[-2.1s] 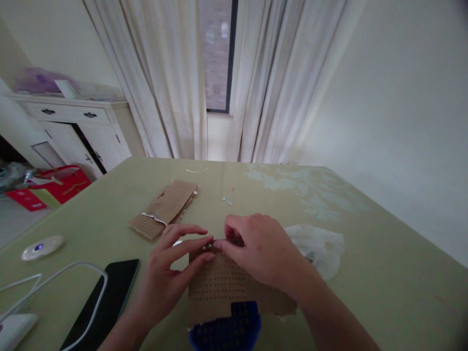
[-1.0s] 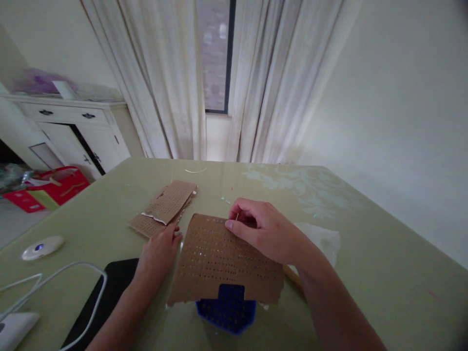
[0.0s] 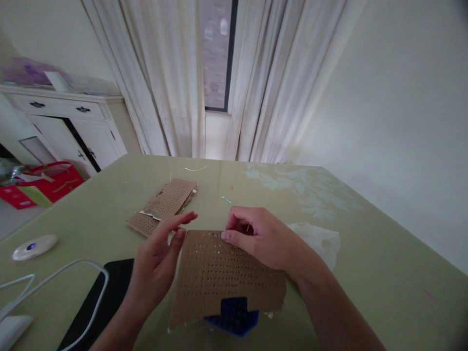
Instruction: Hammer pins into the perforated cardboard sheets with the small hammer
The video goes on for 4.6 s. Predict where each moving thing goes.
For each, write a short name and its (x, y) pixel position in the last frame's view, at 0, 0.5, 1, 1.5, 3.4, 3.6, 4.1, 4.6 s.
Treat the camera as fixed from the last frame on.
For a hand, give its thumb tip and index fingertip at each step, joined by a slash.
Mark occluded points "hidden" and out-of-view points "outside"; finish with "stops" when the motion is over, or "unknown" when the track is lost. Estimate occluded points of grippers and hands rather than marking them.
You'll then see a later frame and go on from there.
large perforated cardboard sheet: (228, 274) (229, 280) (239, 248) (239, 247) (215, 293) (215, 301) (223, 287) (231, 289)
thin metal pin: hidden (199, 284) (184, 239) (182, 235) hidden hidden hidden hidden
thin metal pin: hidden hidden hidden hidden hidden hidden (212, 247) (218, 284)
left hand: (184, 235)/(193, 221) (191, 275)/(199, 285) (179, 233)/(180, 237) (178, 230)/(182, 230) (201, 261)/(205, 258) (202, 262)/(210, 258) (203, 253)/(210, 249) (197, 284)/(213, 289)
right hand: (224, 239)/(231, 243) (220, 243)/(225, 248) (242, 214)/(246, 220) (243, 213)/(247, 218) (219, 250)/(220, 249) (216, 255)/(220, 253) (223, 247)/(223, 248) (222, 248)/(222, 249)

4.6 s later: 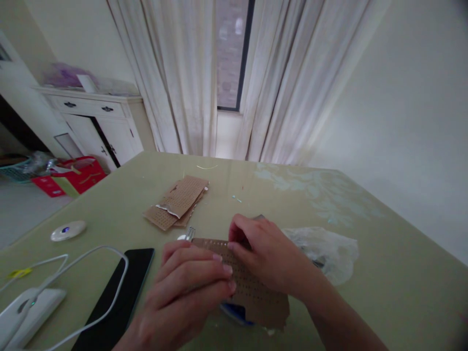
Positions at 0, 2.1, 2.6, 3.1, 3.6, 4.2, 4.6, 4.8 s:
large perforated cardboard sheet: (243, 287) (224, 272) (230, 288) (252, 245) (264, 264) (254, 289) (250, 291) (250, 296)
thin metal pin: hidden hidden (226, 244) (189, 225) hidden hidden hidden hidden
right hand: (235, 246)/(234, 246) (233, 240)/(237, 233) (231, 252)/(229, 248) (260, 219)/(260, 214) (277, 239)/(276, 238) (267, 258)/(264, 257) (263, 263)/(259, 260) (263, 266)/(259, 262)

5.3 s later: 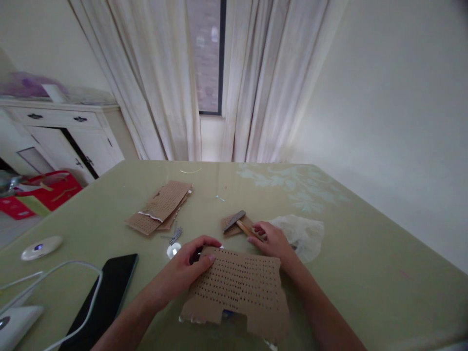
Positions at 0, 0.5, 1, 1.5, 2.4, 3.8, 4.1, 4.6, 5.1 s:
small wooden-handled hammer: (252, 233) (252, 234) (251, 235) (252, 236) (253, 233) (273, 241) (275, 230) (263, 238) (268, 236)
thin metal pin: hidden hidden (178, 234) (209, 260) (212, 262) (211, 253) (212, 254) (212, 256) (207, 250)
left hand: (214, 256)/(219, 250) (175, 241)/(180, 238) (177, 237)/(178, 239) (205, 259)/(207, 264) (206, 262)/(210, 266) (207, 255)/(210, 258) (207, 256)/(212, 259) (207, 257)/(210, 261) (202, 249)/(204, 253)
right hand: (250, 238)/(251, 230) (251, 241)/(249, 232) (251, 240)/(249, 235) (253, 241)/(250, 234) (253, 236)/(251, 235) (254, 250)/(269, 248) (266, 229)/(274, 245) (253, 250)/(268, 252) (253, 251)/(267, 245)

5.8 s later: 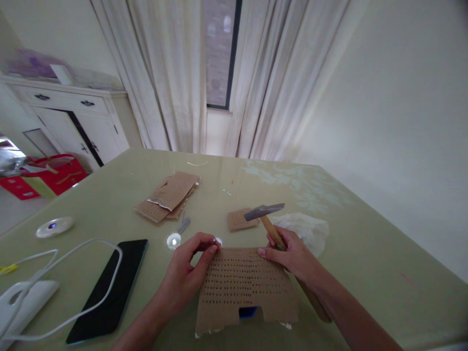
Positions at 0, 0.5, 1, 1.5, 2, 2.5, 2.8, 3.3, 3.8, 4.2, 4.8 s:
small wooden-handled hammer: (276, 237) (273, 238) (260, 233) (253, 242) (260, 232) (250, 250) (273, 237) (286, 237) (281, 221) (280, 225) (279, 226)
left hand: (213, 245)/(217, 248) (215, 247)/(220, 251) (217, 248)/(221, 253) (218, 250)/(221, 259) (222, 269)/(226, 249) (225, 270)/(226, 252) (225, 273)/(227, 256) (219, 258)/(225, 253) (182, 216)/(183, 221) (183, 219)/(182, 222) (186, 215)/(185, 213)
right hand: (260, 251)/(272, 247) (259, 247)/(271, 250) (256, 243)/(275, 257) (251, 253)/(265, 262) (255, 241)/(271, 254) (250, 257)/(263, 268) (269, 242)/(277, 252) (277, 240)/(285, 249) (272, 220)/(274, 232) (273, 227)/(275, 239) (273, 226)/(274, 238)

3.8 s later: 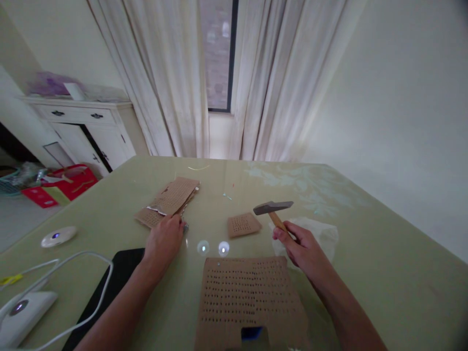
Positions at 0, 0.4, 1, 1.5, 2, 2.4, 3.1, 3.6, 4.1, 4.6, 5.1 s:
small wooden-handled hammer: (282, 227) (282, 232) (281, 232) (282, 231) (280, 233) (280, 233) (267, 243) (256, 256) (264, 246) (260, 250) (282, 217)
thin metal pin: hidden hidden (185, 223) (216, 249) (223, 258) (224, 261) stops
left hand: (181, 223)/(182, 228) (182, 226)/(182, 228) (185, 222)/(185, 220) (214, 250)/(213, 252) (221, 256)/(222, 261) (221, 258)/(222, 263) (220, 259)/(225, 265) (223, 261)/(226, 271) (226, 265)/(231, 264) (225, 275)/(227, 266) (198, 234)/(200, 236)
right hand: (272, 227)/(276, 239) (274, 234)/(277, 246) (273, 233)/(276, 246) (274, 232)/(278, 245) (273, 234)/(276, 246) (272, 234)/(277, 247) (265, 246)/(282, 266) (258, 259)/(272, 275) (261, 254)/(275, 274) (258, 261)/(268, 276) (278, 220)/(284, 237)

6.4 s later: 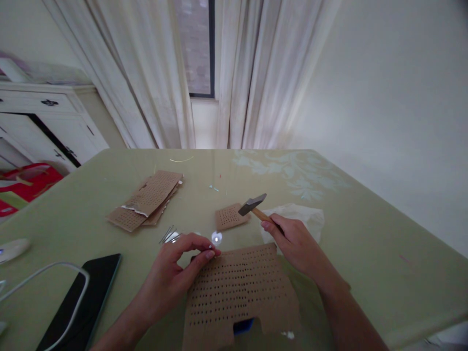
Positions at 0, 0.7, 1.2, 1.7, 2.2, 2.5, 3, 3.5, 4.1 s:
small wooden-handled hammer: (265, 219) (267, 226) (253, 236) (258, 237) (247, 252) (268, 211) (269, 216) (266, 219) (265, 221)
thin metal pin: hidden hidden hidden hidden hidden hidden hidden (189, 226) (219, 250)
left hand: (211, 250)/(213, 254) (213, 250)/(217, 255) (215, 254)/(216, 262) (216, 268)/(221, 248) (217, 269)/(223, 258) (201, 248)/(207, 237) (177, 237)/(178, 242) (186, 227)/(185, 225) (214, 250)/(218, 254)
right hand: (264, 221)/(274, 237) (265, 228)/(279, 246) (249, 246)/(267, 263) (256, 243)/(268, 261) (249, 254)/(266, 270) (264, 215)/(279, 233) (268, 220)/(273, 233) (264, 221)/(270, 235) (262, 223)/(269, 237)

